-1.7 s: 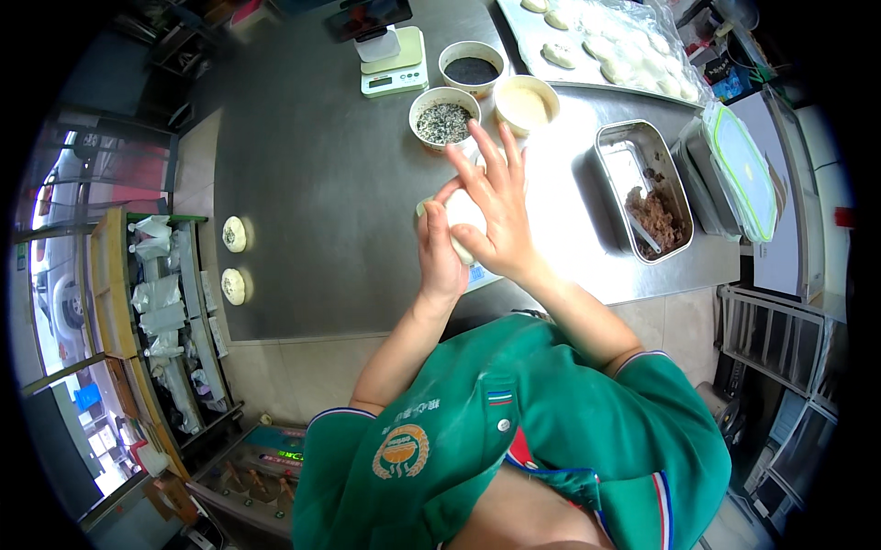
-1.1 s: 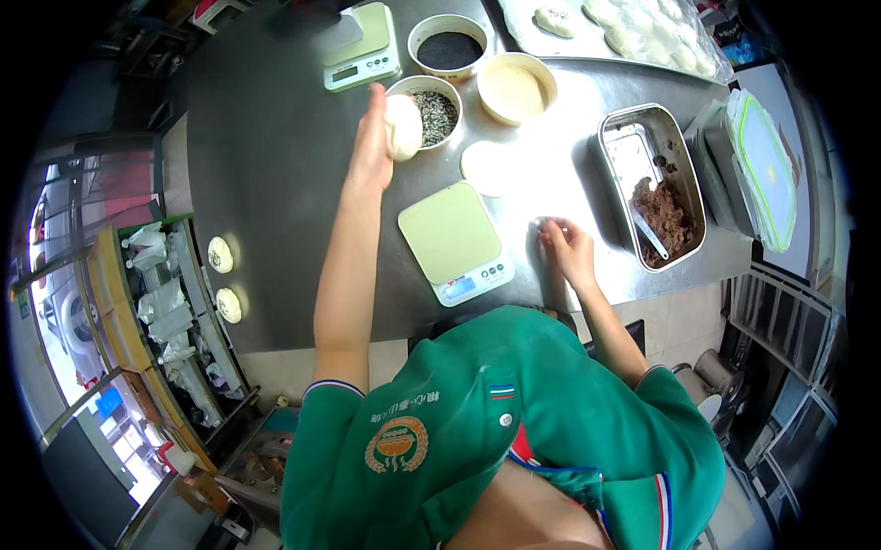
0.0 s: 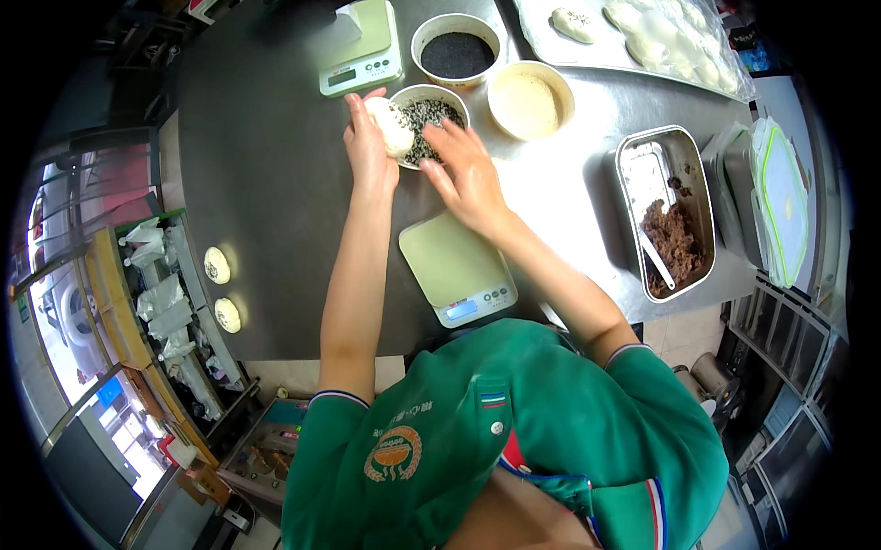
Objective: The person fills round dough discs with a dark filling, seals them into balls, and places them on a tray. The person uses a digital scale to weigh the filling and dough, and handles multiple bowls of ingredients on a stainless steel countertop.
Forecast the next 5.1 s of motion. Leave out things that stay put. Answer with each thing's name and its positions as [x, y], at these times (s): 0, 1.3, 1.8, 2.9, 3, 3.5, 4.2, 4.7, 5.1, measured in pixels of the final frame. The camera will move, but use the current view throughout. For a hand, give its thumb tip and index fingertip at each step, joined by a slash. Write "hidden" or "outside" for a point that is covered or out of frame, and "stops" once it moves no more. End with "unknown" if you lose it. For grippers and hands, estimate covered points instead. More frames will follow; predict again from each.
seed-topped filled dough bun: [390, 126] [566, 26] stops
steel container of brown filling: [665, 212] [665, 212] [665, 212] [665, 212] [657, 208] [643, 242] [658, 261] [640, 270] [704, 306]
clear lid with green rim: [780, 201] [780, 201] [781, 195] [674, 196] [657, 191] [643, 227] [658, 250] [641, 264] [709, 309]
left hand: [345, 98]/[382, 97] [376, 240]/[371, 229] [478, 270]/[468, 277] [624, 222]/[597, 184] [611, 211]/[589, 169] [608, 242]/[576, 208] [620, 231]/[579, 201] [629, 208]/[603, 204] [723, 218]/[707, 199]
right hand: [418, 177]/[425, 125] [576, 22]/[572, 15] [758, 237]/[778, 227] [725, 176]/[728, 157] [704, 170]/[705, 156] [693, 208]/[691, 198] [689, 243]/[716, 217] [685, 293]/[684, 278] [716, 356]/[710, 352]

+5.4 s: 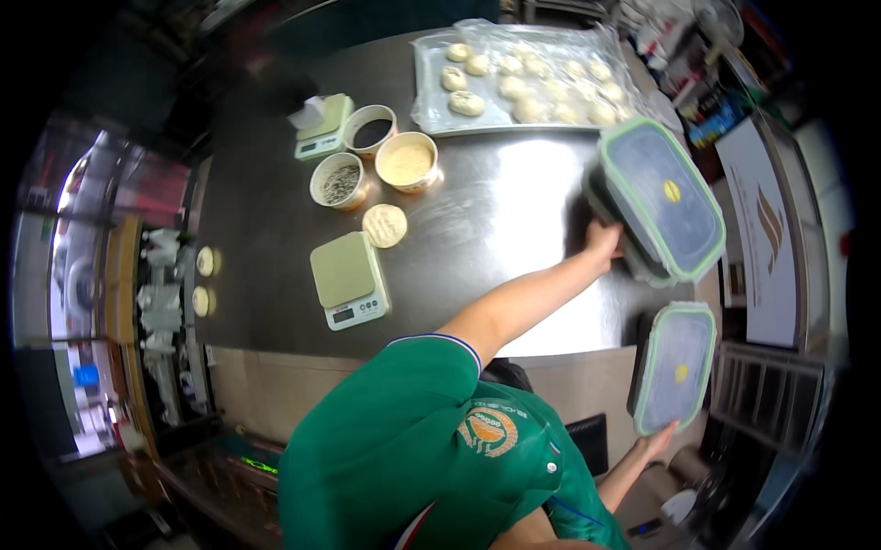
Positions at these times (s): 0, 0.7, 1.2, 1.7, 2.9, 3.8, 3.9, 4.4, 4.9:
steel container of brown filling: [668, 371] [665, 192] [636, 188] [636, 188] [636, 188] [636, 188] [636, 188] hidden hidden
clear lid with green rim: [679, 370] [665, 186] [646, 177] stops
steel container of dark filling: [652, 206] [577, 204] [579, 201] [437, 293] [460, 319] [420, 321] [432, 318] [457, 304] [457, 275]
clear lid with bright green rim: [668, 194] [591, 189] [583, 190] [429, 288] [460, 318] [609, 202] [660, 179] [642, 182] [644, 179]
steel container with pale green lid: [618, 228] [530, 234] [501, 236] [501, 236] [501, 236] [501, 236] [501, 236] [501, 236] [562, 210]
left hand: [616, 223]/[610, 216] [504, 179]/[507, 183] [535, 180]/[529, 176] [390, 302]/[391, 307] [387, 287]/[387, 297] [371, 246]/[372, 231] [377, 263]/[369, 247] [393, 274]/[390, 259] [428, 215]/[430, 201]
right hand: [678, 417]/[670, 414] [687, 237]/[687, 243] [637, 213]/[632, 210] [504, 259]/[517, 257] [549, 306]/[546, 327] [706, 266]/[697, 266] [717, 259]/[722, 256] [635, 256]/[644, 242] [616, 277]/[611, 282]

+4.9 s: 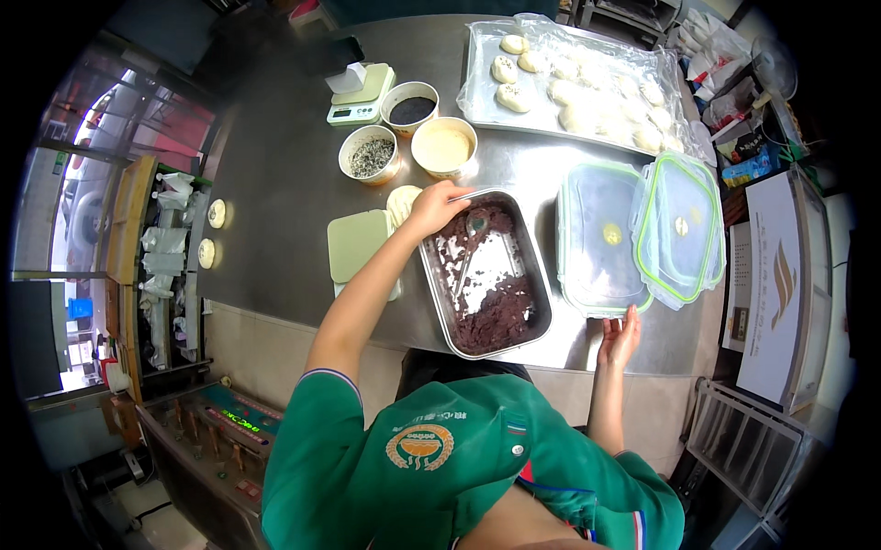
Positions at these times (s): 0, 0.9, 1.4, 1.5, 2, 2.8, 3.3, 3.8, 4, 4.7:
steel container of dark filling: [485, 272] [503, 256] stops
flat round dough disc: [402, 203] [402, 203] [402, 203] [402, 203] [402, 203] [402, 203] [402, 203] [426, 205] [366, 203] [325, 213]
metal spoon: [469, 245] [469, 245] [469, 245] [469, 245] [469, 245] [469, 245] [469, 245] [469, 245] [469, 245] [506, 226]
green digital scale: [359, 252] [348, 245] [317, 222] [317, 223] [318, 206] [338, 238] stops
clear plastic sheet: [606, 91] [606, 91] [616, 96] [610, 92] [616, 98] [616, 110] stops
left hand: [466, 204]/[471, 189] [370, 262]/[363, 217] [321, 239]/[317, 199] [323, 235]/[318, 199] [328, 213]/[320, 184] [360, 234]/[353, 194] [381, 218]/[374, 193] [417, 196]/[423, 194] [360, 191]/[392, 189] [314, 196]/[344, 190]
right hand: [633, 308]/[628, 311] [460, 255]/[487, 225] [608, 123]/[622, 123] [611, 116]/[616, 113] [578, 118]/[583, 110] [518, 129]/[514, 102] [406, 219]/[436, 185] [426, 224]/[447, 206] [368, 243]/[370, 213] [489, 255]/[506, 263]

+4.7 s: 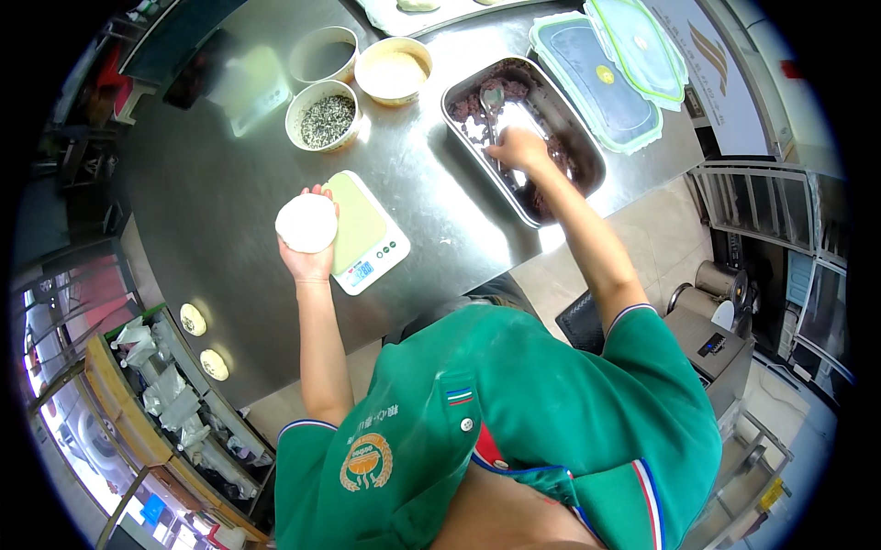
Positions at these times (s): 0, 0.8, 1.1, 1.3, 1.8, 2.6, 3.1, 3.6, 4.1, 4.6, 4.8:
flat round dough disc: [307, 223] [323, 226] [386, 197] [451, 174] [384, 187] [329, 227] stops
metal spoon: [491, 114] [537, 109] [551, 117] [525, 106] [515, 104] [496, 90] [507, 87] [487, 84] [453, 108] [527, 183] [516, 141]
left hand: [280, 217]/[305, 189] [300, 231]/[311, 205] [354, 190]/[372, 172] [424, 157]/[443, 148] [372, 179]/[382, 168] [452, 141]/[414, 123] [450, 136]/[408, 106] [446, 136]/[410, 104] [447, 132]/[412, 104] [443, 126]/[412, 102] [443, 125]/[409, 102]
right hand: [491, 150]/[507, 149] [539, 119]/[541, 115] [560, 120]/[561, 117] [537, 106]/[538, 99] [533, 130]/[527, 113] [516, 111]/[510, 94] [525, 115]/[518, 95] [506, 92]/[498, 79] [476, 115]/[465, 101] [561, 193]/[535, 174] [549, 167]/[530, 146]

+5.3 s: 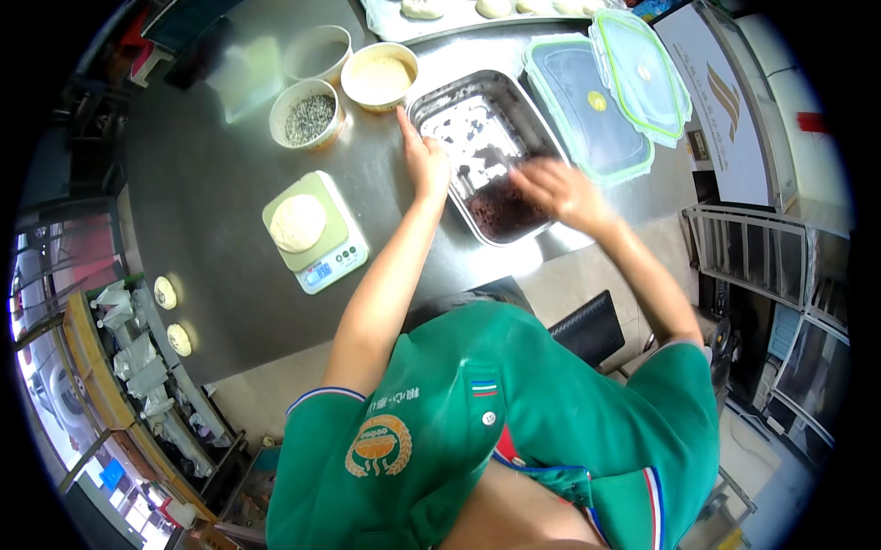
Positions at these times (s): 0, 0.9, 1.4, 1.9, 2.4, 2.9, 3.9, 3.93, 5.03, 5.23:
metal spoon: [500, 164] [521, 103] [519, 111] [503, 160] [489, 92] [486, 203] [487, 127] [496, 140] [538, 177] [513, 99]
right hand: [535, 186]/[513, 163] [549, 112]/[535, 101] [532, 126]/[531, 119] [511, 166]/[502, 155] [499, 98]/[502, 103] [510, 220]/[492, 200] [519, 165]/[502, 142] [521, 174]/[504, 150] [552, 163]/[542, 151] [538, 119]/[526, 100]

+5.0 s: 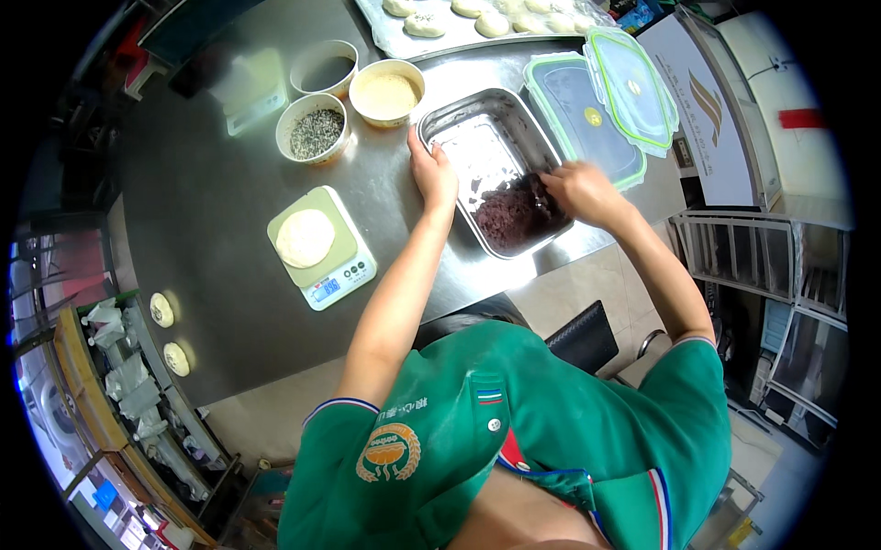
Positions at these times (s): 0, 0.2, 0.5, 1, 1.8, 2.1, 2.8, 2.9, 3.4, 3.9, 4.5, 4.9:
steel container of dark filling: [496, 172] [501, 174] [499, 172] [494, 173] [491, 158] [489, 153] [486, 153] [488, 154] [489, 153] stops
metal spoon: [540, 191] [516, 117] [552, 198] [518, 150] [531, 191] [507, 213] [506, 188] [518, 192] [494, 198] [480, 154] [520, 175] [525, 196]
left hand: [436, 145]/[412, 127] [439, 144]/[416, 125] [437, 144]/[414, 125] [435, 145]/[411, 126] [457, 183]/[434, 163] [449, 171]/[431, 150] [445, 164]/[433, 151] [446, 165]/[434, 151] [452, 165]/[438, 147] [453, 166]/[435, 149] stops
right hand: [553, 177]/[543, 166] [540, 135]/[528, 117] [579, 215]/[564, 195] [535, 178]/[527, 160] [549, 184]/[542, 177] [533, 237]/[517, 207] [546, 192]/[548, 190] [550, 189]/[554, 193] [524, 194]/[527, 193] [506, 151]/[507, 152] [547, 161]/[550, 166] [541, 174]/[543, 175]

